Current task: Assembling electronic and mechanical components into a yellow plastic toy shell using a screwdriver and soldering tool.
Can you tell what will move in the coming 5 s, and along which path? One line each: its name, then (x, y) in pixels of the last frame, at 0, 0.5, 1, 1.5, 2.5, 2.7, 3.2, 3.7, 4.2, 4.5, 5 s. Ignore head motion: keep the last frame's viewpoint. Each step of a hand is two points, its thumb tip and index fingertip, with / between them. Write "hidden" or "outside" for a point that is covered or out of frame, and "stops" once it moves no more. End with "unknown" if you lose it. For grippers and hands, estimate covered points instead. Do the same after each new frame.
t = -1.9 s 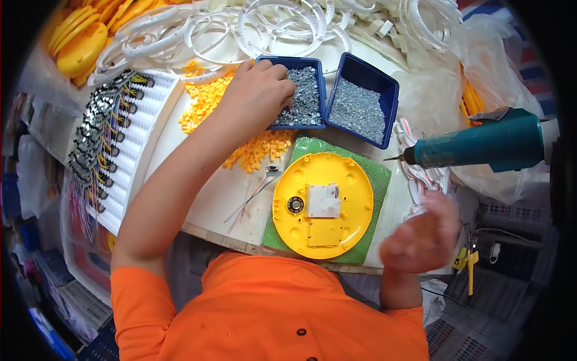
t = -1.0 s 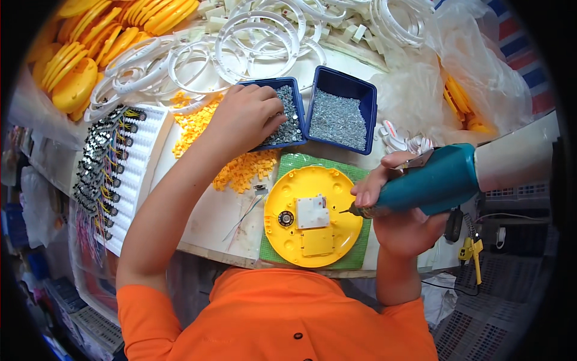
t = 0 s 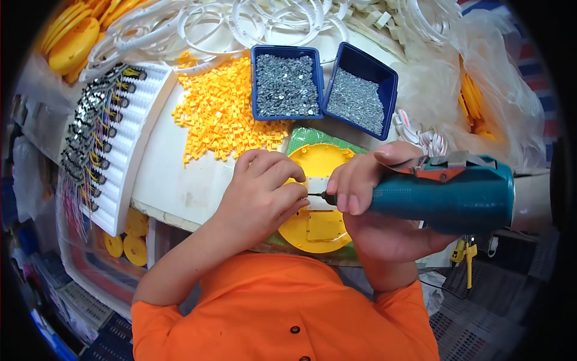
teal electric screwdriver: (433, 195) (430, 204) (411, 192) (403, 183) (480, 147) (470, 117) stops
left hand: (299, 204)/(301, 194) (303, 207)/(301, 199) (288, 238)/(280, 218) (290, 244)/(280, 220) (277, 102)/(280, 89) (260, 87)/(257, 82) (261, 94)/(264, 83) (265, 91)/(266, 81) (269, 94)/(268, 89) (279, 93)/(283, 83) (280, 93)/(278, 87)
right hand: (479, 215)/(381, 133) (463, 222)/(382, 165) (446, 222)/(364, 148) (436, 215)/(347, 140) (476, 186)/(455, 120) (447, 205)/(458, 194) (425, 210)/(437, 204) (425, 208)/(440, 202) (427, 209)/(441, 202) (428, 207)/(441, 201) (437, 204)/(448, 200)

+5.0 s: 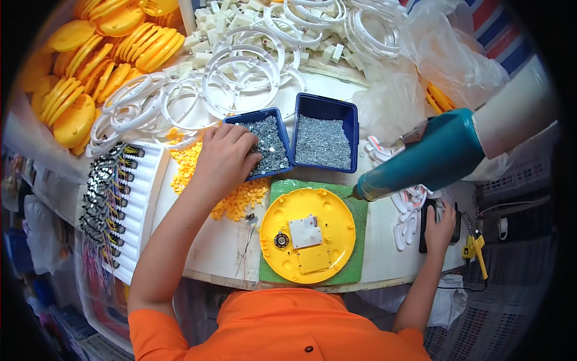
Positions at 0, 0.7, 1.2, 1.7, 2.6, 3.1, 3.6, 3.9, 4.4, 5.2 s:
teal electric screwdriver: (424, 161) (389, 114) (360, 201) (364, 230) (365, 229) (370, 210) (372, 178) (394, 220) (386, 241) (357, 239)
left hand: (255, 152)/(252, 147) (253, 178)/(253, 169) (255, 276)/(250, 274) (283, 267)/(275, 265) (291, 257)/(289, 251) (302, 248)/(297, 238) (296, 244)/(295, 232) (291, 256)/(293, 239) (284, 278)/(285, 240) (283, 271)/(284, 239)
right hand: (432, 209)/(443, 201) (432, 164)/(417, 125) (358, 263)/(280, 194) (389, 284)/(297, 225) (378, 235)/(315, 216) (413, 243)/(339, 228) (409, 210)/(353, 210) (404, 253)/(335, 214) (398, 276)/(327, 215) (358, 270)/(299, 225)

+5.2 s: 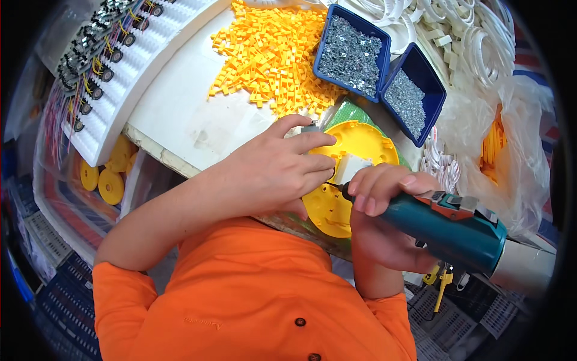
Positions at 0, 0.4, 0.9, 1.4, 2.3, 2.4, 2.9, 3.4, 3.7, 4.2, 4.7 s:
teal electric screwdriver: (437, 226) (467, 218) (486, 163) stops
yellow soldering iron: (444, 282) (444, 282) (444, 282) (444, 282) (444, 282) (444, 282) (444, 282) (441, 282) (440, 307) (418, 271) (398, 249)
small green circuit board with wires: (311, 129) (310, 135) (308, 142) (289, 185) hidden hidden hidden hidden hidden hidden hidden
left hand: (298, 209)/(324, 174) (304, 202)/(327, 157) (289, 152)/(291, 138) (246, 164)/(267, 158) (302, 187)/(306, 186) (307, 199)/(313, 200) (286, 205)/(293, 211) (279, 195)/(288, 199) (281, 194)/(285, 198) (306, 193)/(317, 192) (319, 182)/(323, 181)
right hand: (441, 262)/(415, 181) (474, 267)/(466, 152) (439, 260)/(462, 231) (346, 210)/(354, 195) (425, 263)/(426, 258) (420, 264)/(422, 260) (415, 224)/(429, 224) (438, 284)/(434, 280) (438, 306)/(438, 304) (398, 281)/(408, 260) (379, 270)/(394, 248)

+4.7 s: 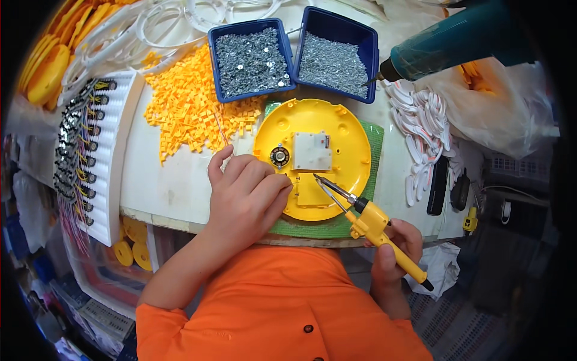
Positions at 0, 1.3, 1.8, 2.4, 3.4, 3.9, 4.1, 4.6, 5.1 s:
yellow soldering iron: (374, 227) (330, 228) (326, 229) (323, 229) (325, 226) (355, 229) (362, 228) (374, 223) (381, 229)
left hand: (282, 189)/(281, 187) (283, 186)/(279, 186) (286, 185)/(283, 183) (286, 185)/(282, 184) (288, 185)/(284, 184) (287, 185)/(283, 185) (286, 185)/(282, 184) (239, 171)/(236, 158) (224, 178)/(234, 170)
right hand: (381, 250)/(394, 219) (355, 258)/(370, 233) (353, 257)/(364, 240) (353, 256)/(364, 238) (356, 256)/(366, 229) (374, 263)/(394, 232) (376, 263)/(397, 233) (385, 255)/(408, 225) (386, 262)/(407, 229)

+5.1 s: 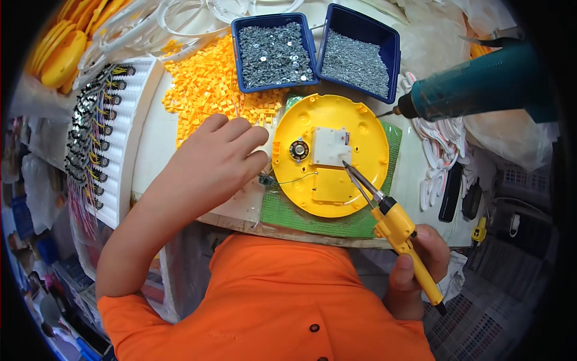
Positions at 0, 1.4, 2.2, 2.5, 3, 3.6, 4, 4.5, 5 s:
yellow soldering iron: (398, 229) (387, 250) (384, 249) (399, 248) (429, 195) (402, 153) (403, 156) (427, 184) (413, 187)
round yellow toy shell with white gearbox: (330, 155) (330, 155) (330, 155) (330, 155) (330, 155) (333, 156) (334, 158) (333, 177) (333, 177)
left hand: (242, 168)/(253, 161) (334, 198)/(336, 194) (337, 200)/(337, 195) (336, 199)/(337, 196) (337, 199)/(337, 195) (239, 171)/(243, 160) (204, 154)/(204, 148) (308, 183)/(307, 173) (357, 218)/(362, 208)
right hand: (397, 265)/(420, 233) (387, 270)/(403, 253) (384, 269)/(402, 254) (395, 273)/(416, 254) (416, 235)/(426, 200) (375, 181)/(392, 156) (377, 184)/(394, 159) (387, 211)/(411, 191) (373, 221)/(407, 203)

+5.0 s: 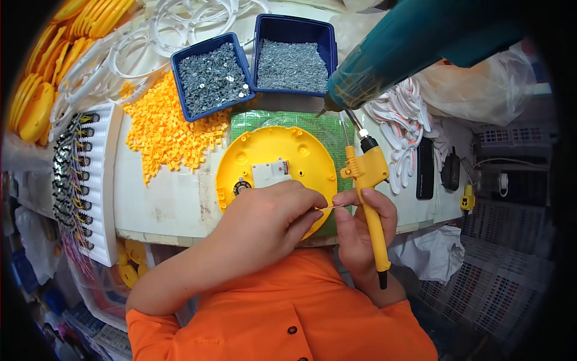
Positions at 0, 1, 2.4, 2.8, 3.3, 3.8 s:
yellow soldering iron: (368, 174) (351, 204) (375, 188) (373, 190) (364, 195) (359, 195)
left hand: (315, 217)/(318, 207) (275, 172)/(268, 169) (276, 170)/(268, 170) (273, 176)/(270, 172) (276, 179)/(272, 175) (280, 178)/(274, 177)
right hand: (335, 217)/(363, 191) (359, 229)/(366, 194) (395, 204)/(386, 178) (394, 203)/(382, 182) (387, 202)/(373, 185) (384, 204)/(369, 187)

